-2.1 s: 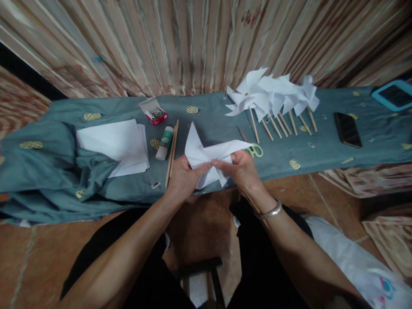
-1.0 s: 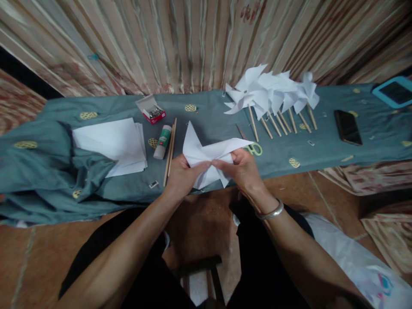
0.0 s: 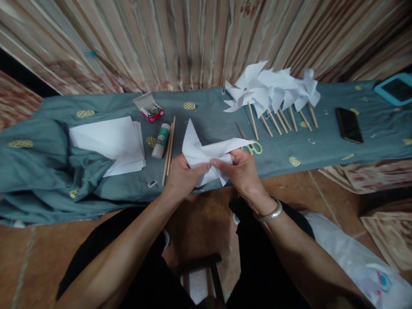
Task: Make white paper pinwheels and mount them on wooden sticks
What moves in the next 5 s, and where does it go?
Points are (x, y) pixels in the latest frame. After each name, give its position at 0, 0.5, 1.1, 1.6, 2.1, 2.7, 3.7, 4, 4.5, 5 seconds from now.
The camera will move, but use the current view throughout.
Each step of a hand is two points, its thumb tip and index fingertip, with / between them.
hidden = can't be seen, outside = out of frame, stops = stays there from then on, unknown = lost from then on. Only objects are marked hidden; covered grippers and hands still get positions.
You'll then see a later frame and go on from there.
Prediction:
white paper pinwheel: (210, 158) (211, 157) (211, 157) (210, 157) (194, 150) (67, 116) (38, 120) (36, 119) (21, 121) (18, 124)
left hand: (215, 164)/(208, 155) (215, 162)/(205, 155) (216, 163)/(206, 154) (212, 163)/(204, 154) (197, 155)/(189, 148) (75, 120)/(66, 124) (49, 125)/(42, 126) (48, 123)/(39, 124) (29, 126)/(18, 120) (25, 129)/(24, 126)
right hand: (210, 160)/(214, 156) (212, 159)/(216, 158) (211, 159)/(215, 158) (209, 160)/(213, 155) (223, 151)/(227, 141) (185, 140)/(179, 139) (150, 111)/(150, 110) stops

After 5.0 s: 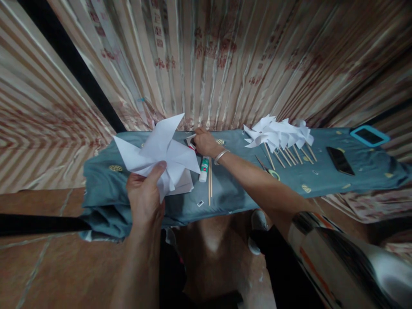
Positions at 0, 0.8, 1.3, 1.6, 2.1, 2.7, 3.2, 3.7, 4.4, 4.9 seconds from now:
white paper pinwheel: (162, 157) (161, 158) (167, 156) (164, 156) (174, 159) (218, 164) (228, 167) (230, 170) (245, 168) (261, 168)
small metal thumbtack: hidden hidden hidden hidden (218, 159) (244, 177) (255, 179) (254, 178) (256, 172) (272, 175)
left hand: (168, 161)/(159, 158) (168, 160)/(158, 156) (175, 159)/(164, 154) (170, 160)/(159, 155) (182, 163)/(171, 161) (224, 169)/(214, 166) (234, 170)/(225, 168) (235, 172)/(230, 173) (255, 171)/(245, 166) (268, 173)/(259, 169)

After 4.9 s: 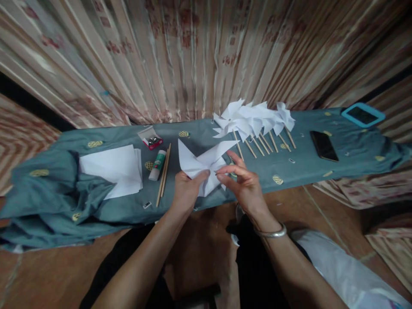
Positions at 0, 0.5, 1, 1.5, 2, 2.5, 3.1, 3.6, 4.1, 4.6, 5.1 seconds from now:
white paper pinwheel: (207, 166) (208, 166) (207, 166) (206, 168) (206, 168) (206, 169) (201, 173) (199, 174) (196, 176) (199, 178) (199, 179)
small metal thumbtack: (216, 173) (214, 174) (215, 173) (211, 172) (210, 173) (210, 173) (207, 173) (204, 175) (202, 177) (203, 181) (203, 182)
left hand: (212, 171)/(207, 167) (212, 170)/(209, 168) (212, 170)/(207, 167) (211, 172)/(208, 170) (211, 172)/(209, 172) (211, 174)/(208, 171) (207, 175)/(202, 172) (206, 177)/(201, 174) (203, 176)/(199, 172) (207, 180)/(201, 175) (206, 182)/(201, 176)
right hand: (217, 176)/(218, 175) (216, 176)/(218, 173) (216, 174)/(218, 171) (212, 175)/(215, 171) (212, 174)/(214, 172) (211, 174)/(212, 174) (207, 173)/(209, 176) (205, 176)/(206, 177) (202, 178)/(207, 167) (203, 182)/(211, 159) (203, 183)/(209, 163)

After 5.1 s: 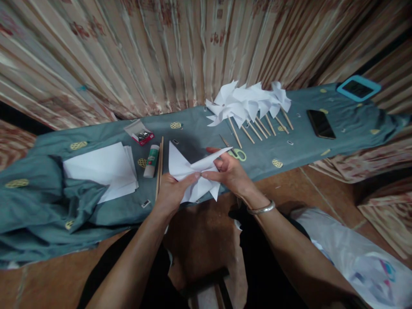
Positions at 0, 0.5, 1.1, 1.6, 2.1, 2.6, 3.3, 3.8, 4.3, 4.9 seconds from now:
small metal thumbtack: (201, 173) (200, 174) (202, 175) (202, 176) (201, 173) (201, 165) (198, 170) stops
right hand: (201, 175)/(206, 153) (200, 176)/(205, 153) (200, 174)/(206, 153) (202, 174)/(206, 156) (201, 172)/(205, 159) (208, 169)/(200, 168) (201, 172)/(199, 177) (200, 172)/(199, 173) stops

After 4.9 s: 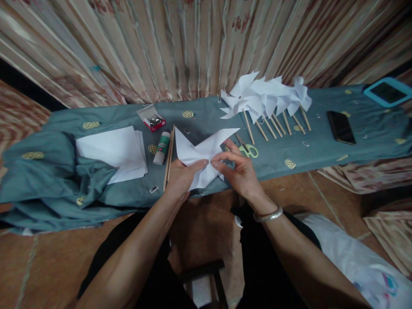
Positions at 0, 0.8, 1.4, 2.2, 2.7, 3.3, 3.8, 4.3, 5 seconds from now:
white paper pinwheel: (206, 157) (208, 158) (208, 159) (207, 159) (204, 159) (204, 162) (203, 164) (202, 166) (197, 163)
left hand: (213, 160)/(205, 154) (214, 162)/(205, 156) (213, 163)/(206, 159) (212, 164)/(206, 156) (209, 163)/(204, 156) (208, 167)/(203, 159) (208, 167)/(201, 161) (208, 166)/(201, 159) (201, 162)/(196, 160)
right hand: (213, 163)/(212, 162) (214, 163)/(212, 163) (214, 165)/(212, 164) (211, 166)/(211, 167) (209, 164)/(211, 161) (207, 167)/(215, 142) (207, 167)/(213, 145) (206, 166)/(212, 144) (202, 164)/(208, 142)

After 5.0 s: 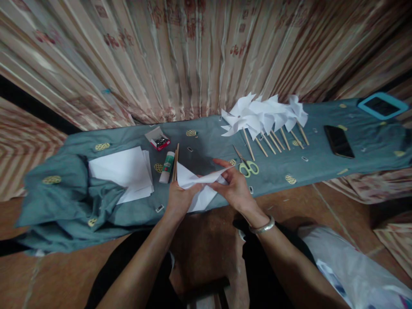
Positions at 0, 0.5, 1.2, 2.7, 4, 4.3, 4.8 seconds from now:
white paper pinwheel: (202, 183) (199, 179) (196, 179) stops
left hand: (206, 183)/(201, 179) (204, 178)/(198, 176) (200, 177)/(197, 175) stops
right hand: (207, 184)/(212, 161) (203, 179)/(209, 159) (203, 178)/(204, 160) (203, 177)/(203, 165) stops

